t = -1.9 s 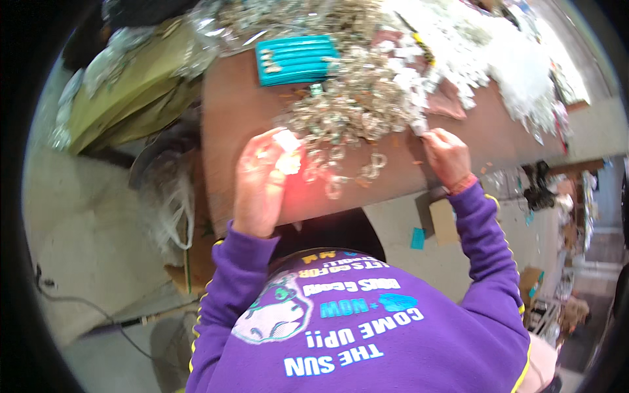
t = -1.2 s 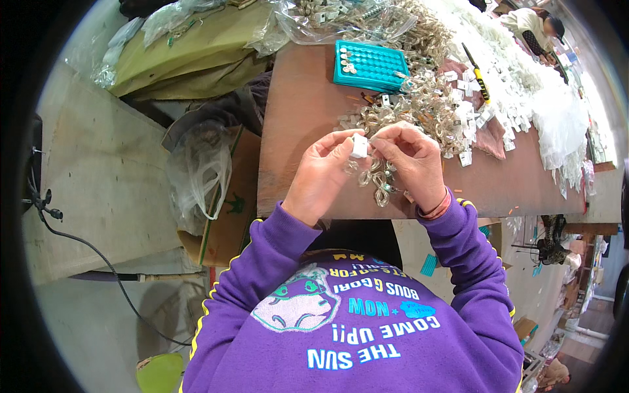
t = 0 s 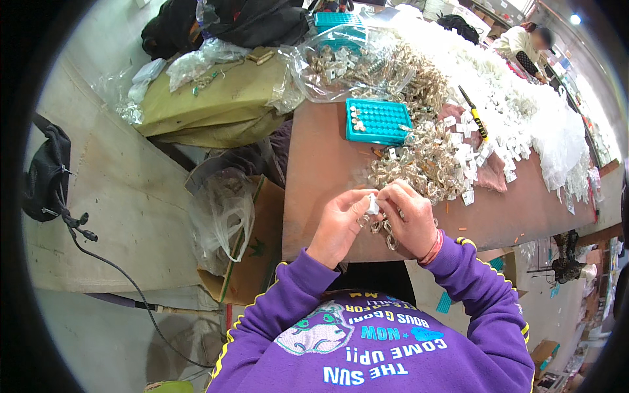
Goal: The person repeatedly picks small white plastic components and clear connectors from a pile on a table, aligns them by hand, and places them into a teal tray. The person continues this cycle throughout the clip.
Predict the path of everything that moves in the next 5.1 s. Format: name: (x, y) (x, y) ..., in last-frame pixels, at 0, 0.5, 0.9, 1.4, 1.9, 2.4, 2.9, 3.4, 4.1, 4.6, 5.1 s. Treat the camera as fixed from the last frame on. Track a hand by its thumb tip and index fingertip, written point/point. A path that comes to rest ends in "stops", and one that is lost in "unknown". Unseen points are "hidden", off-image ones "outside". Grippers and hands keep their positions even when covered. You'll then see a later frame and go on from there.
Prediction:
handful of white plastic cases: hidden hidden hidden hidden hidden (476, 88) (470, 90) (496, 70) (424, 140) (420, 149) (420, 149)
left hand: (364, 196)/(377, 191) (377, 140)/(383, 120) (375, 174)/(372, 162) (350, 175)/(342, 175) (342, 179)/(347, 171) (465, 90)/(462, 68) (468, 106)/(459, 74) (491, 87)/(487, 53) (410, 167)/(413, 123) (382, 200)/(397, 162) (365, 193)/(375, 170)
right hand: (382, 202)/(383, 198) (402, 219)/(403, 213) (417, 223)/(418, 220) (473, 180)/(477, 172) (506, 141)/(510, 141) (484, 100)/(483, 104) (463, 85)/(466, 81) (489, 67)/(489, 59) (432, 132)/(446, 109) (457, 127)/(459, 109) (464, 178)/(469, 158)

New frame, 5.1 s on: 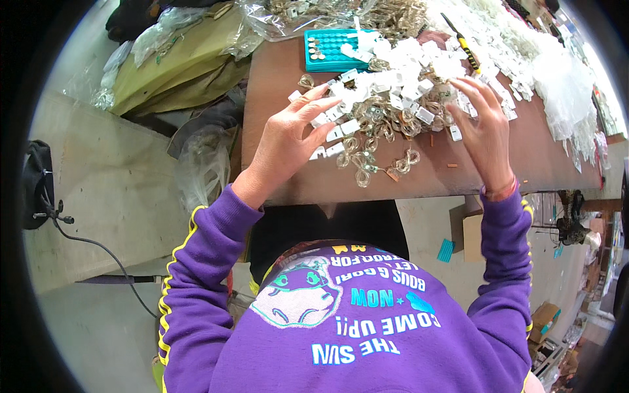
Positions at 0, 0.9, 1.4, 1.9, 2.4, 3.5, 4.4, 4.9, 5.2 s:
white hinged battery case: hidden (312, 113) (314, 120) (307, 126) (312, 125) (331, 156) (325, 151) (331, 149) (330, 147)
coiled clear light wire with circuit board: (366, 169) (377, 159) (367, 137) (369, 133) (359, 146) (360, 184) (388, 187) (370, 195) (363, 199)
left hand: (328, 127)/(337, 100) (323, 112)/(324, 98) (312, 119)/(308, 110) (304, 124)/(301, 117) (291, 127)/(300, 119) (356, 159)/(356, 153) (340, 158)/(352, 148) (340, 164)/(343, 142) (343, 168)/(328, 150)
right hand: (449, 105)/(452, 81) (400, 149)/(401, 139) (383, 125)/(381, 112) (394, 119)/(392, 105) (382, 122)/(378, 107) (364, 143)/(356, 130) (382, 147)/(374, 139) (366, 157)/(359, 154) (355, 159)/(352, 159)

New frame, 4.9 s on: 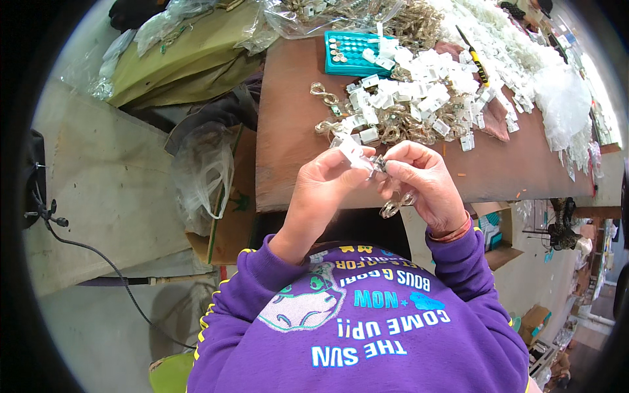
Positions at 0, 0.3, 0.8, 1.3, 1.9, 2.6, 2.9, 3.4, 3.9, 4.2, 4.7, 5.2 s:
white hinged battery case: (355, 154) (355, 153) (373, 168) (363, 163) (356, 161) (332, 119) (316, 114) (322, 126) (322, 125) (321, 122) (326, 118) (332, 124)
coiled clear light wire with circuit board: (395, 202) (387, 206) (371, 231) (370, 206) (357, 200) (347, 167) (331, 172) (324, 175) (324, 175) (323, 172) (326, 172) (324, 177)
silver button battery: hidden hidden hidden hidden hidden hidden hidden hidden hidden (338, 41) (326, 124) (327, 127)
left hand: (364, 170)/(365, 149) (367, 175)/(352, 155) (371, 190)/(362, 171) (359, 170)/(349, 159) (346, 164)/(339, 160) (324, 124)/(324, 122) (313, 125)/(310, 122) (311, 135)/(313, 130) (308, 134)/(314, 130) (309, 132)/(316, 127) (317, 132)/(318, 127) (319, 131)/(322, 130)
right hand: (392, 165)/(383, 161) (380, 167)/(376, 166) (379, 184)/(383, 180) (371, 183)/(371, 179) (363, 183)/(365, 184) (399, 48)/(392, 33) (357, 47)/(350, 42) (343, 46)/(345, 42) (341, 40)/(335, 37) (338, 42)/(335, 36) (336, 128)/(333, 121) (346, 131)/(336, 124)

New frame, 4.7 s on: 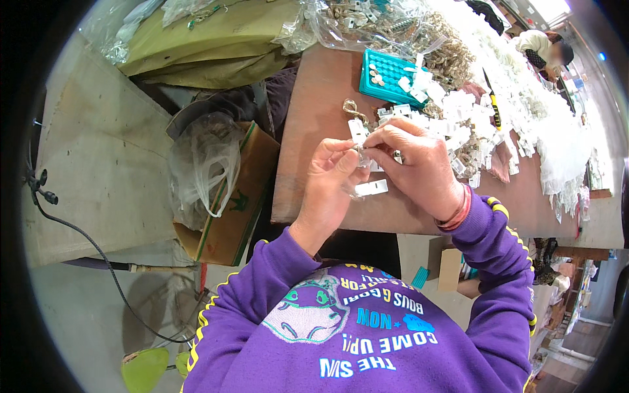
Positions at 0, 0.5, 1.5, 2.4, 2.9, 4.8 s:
white hinged battery case: (360, 140) (364, 146) (357, 141) (367, 145) (366, 147) (420, 191)
coiled clear light wire with circuit board: (351, 193) (348, 197) (350, 192) (349, 195) (349, 197) (415, 229)
silver button battery: hidden hidden (373, 69) (364, 151) (362, 153) hidden
left hand: (349, 152)/(349, 146) (351, 151)/(353, 150) (343, 148)/(349, 143) (354, 155)/(357, 150) (351, 153)/(356, 151) (409, 187)/(415, 176)
right hand: (370, 153)/(370, 145) (381, 157)/(375, 150) (374, 65)/(373, 60) (377, 156)/(379, 147) (375, 166)/(372, 154) (499, 182)/(499, 175)

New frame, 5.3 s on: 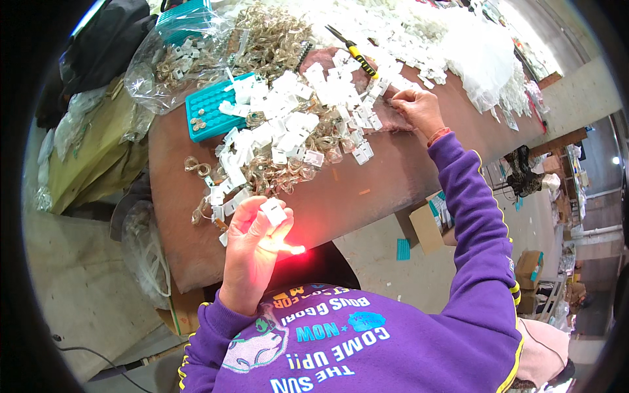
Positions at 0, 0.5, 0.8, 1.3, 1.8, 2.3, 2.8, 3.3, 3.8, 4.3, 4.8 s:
white hinged battery case: (273, 211) (280, 216) (319, 241) (279, 223) (274, 214) (265, 205) (263, 214) (266, 222) (260, 217) (259, 219) (230, 209)
coiled clear light wire with circuit board: (285, 248) (279, 252) (299, 274) (272, 262) (274, 255) (267, 246) (260, 257) (257, 261) (254, 258) (259, 265) (240, 253)
left hand: (260, 217)/(265, 197) (266, 215)/(276, 203) (308, 235)/(318, 227) (264, 219)/(277, 210) (259, 212)/(268, 201) (247, 205)/(255, 194) (246, 213)/(258, 199) (256, 216)/(267, 202) (248, 213)/(259, 199) (240, 215)/(257, 203) (213, 209)/(225, 197)
right hand: (393, 101)/(392, 101) (394, 104)/(393, 103) (394, 104)/(392, 98) (333, 195)/(333, 186) (307, 209)/(308, 199) (303, 195)/(298, 186) (285, 203)/(275, 193) (277, 219)/(255, 207) (272, 212)/(267, 203) (270, 213)/(266, 209) (263, 209)/(262, 196)

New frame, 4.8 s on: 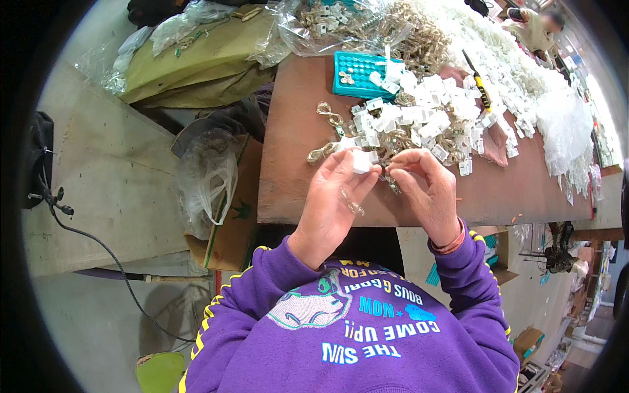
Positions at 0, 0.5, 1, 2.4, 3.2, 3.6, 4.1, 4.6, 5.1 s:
white hinged battery case: (382, 82) (382, 82) (382, 82) (384, 78) (287, 97) (282, 164) (315, 158) hidden hidden
left hand: (347, 154)/(358, 150) (333, 156)/(343, 149) (335, 34)/(342, 8) (369, 80)/(380, 68) (301, 102)/(306, 90) (284, 146)/(286, 137) (324, 149)/(342, 141) (366, 157)/(365, 118) (362, 152)/(368, 137)
right hand: (391, 173)/(395, 163) (376, 175)/(379, 173) (374, 187)/(371, 173) (370, 201)/(367, 197) (371, 143)/(370, 136) (328, 100)/(327, 99) (366, 176)/(363, 173) (384, 234)/(385, 228) (389, 182)/(384, 173)

